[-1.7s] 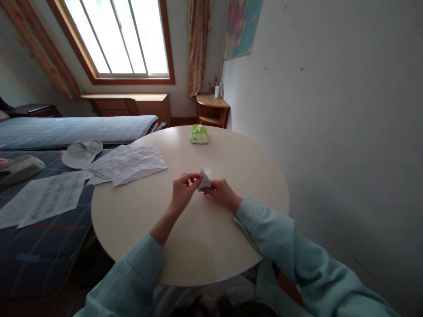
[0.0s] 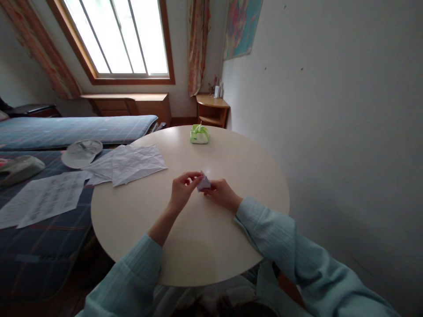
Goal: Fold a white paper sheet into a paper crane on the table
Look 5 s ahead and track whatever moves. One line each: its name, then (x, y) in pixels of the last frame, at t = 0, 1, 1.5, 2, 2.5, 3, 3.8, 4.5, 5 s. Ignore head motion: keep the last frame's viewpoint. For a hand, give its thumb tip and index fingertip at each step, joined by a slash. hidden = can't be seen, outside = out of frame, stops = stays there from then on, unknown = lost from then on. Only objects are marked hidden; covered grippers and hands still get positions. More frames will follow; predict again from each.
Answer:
left hand: (201, 177)/(201, 175) (200, 177)/(202, 178) (204, 181)/(205, 180) (205, 182)/(204, 179) (204, 180)/(204, 179) (203, 178)/(201, 170) (199, 174)/(199, 182) (201, 178)/(199, 187) (200, 178)/(197, 187)
right hand: (204, 192)/(203, 194) (204, 193)/(202, 194) (204, 191)/(200, 191) (203, 188)/(201, 190) (204, 187)/(204, 190) (202, 186)/(202, 186) (211, 172)/(211, 175) (212, 174)/(213, 170) (211, 177)/(210, 175)

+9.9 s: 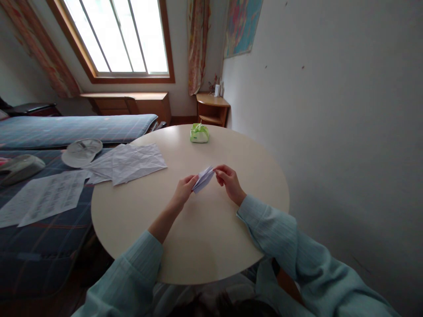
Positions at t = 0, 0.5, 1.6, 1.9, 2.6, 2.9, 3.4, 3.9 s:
left hand: (201, 176)/(200, 183) (202, 176)/(201, 184) (200, 176)/(199, 185) (200, 176)/(198, 185) (199, 175)/(199, 184) (200, 176)/(199, 184) (197, 174)/(199, 175) (198, 174)/(200, 174)

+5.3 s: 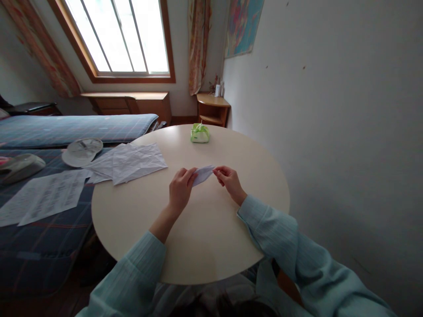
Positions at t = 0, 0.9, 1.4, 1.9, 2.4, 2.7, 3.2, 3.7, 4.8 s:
left hand: (196, 174)/(197, 171) (196, 173)/(198, 171) (196, 174)/(197, 171) (199, 176)/(197, 177) (207, 182)/(202, 182) (205, 181)/(202, 174) (202, 181)/(199, 176) (200, 181)/(194, 176) (201, 177)/(198, 173)
right hand: (214, 170)/(214, 172) (213, 170)/(213, 173) (212, 172)/(214, 177) (209, 174)/(209, 170) (208, 179)/(211, 175) (211, 176)/(217, 173) stops

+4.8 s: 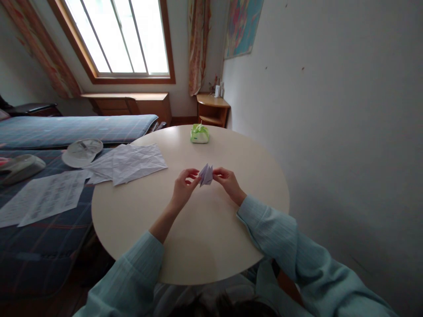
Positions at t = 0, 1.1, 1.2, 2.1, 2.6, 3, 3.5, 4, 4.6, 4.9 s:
folded white origami paper: (206, 174) (206, 173) (207, 173) (204, 180) (204, 182) (204, 187) (206, 190) (208, 195) (204, 185) (204, 180)
left hand: (201, 177)/(198, 174) (197, 174)/(194, 174) (200, 175)/(196, 174) (201, 178)/(202, 178) (205, 179)/(204, 182) (205, 182)/(205, 184) (206, 187)/(206, 188) (208, 192)/(205, 195) (204, 182)/(204, 183) (202, 183)/(203, 182)
right hand: (210, 175)/(210, 175) (211, 174)/(212, 173) (211, 173)/(213, 173) (208, 177)/(208, 172) (208, 178)/(212, 175) (206, 182)/(208, 179) (207, 181)/(209, 181) (210, 177)/(213, 182) (205, 184)/(206, 182) (207, 180)/(208, 181)

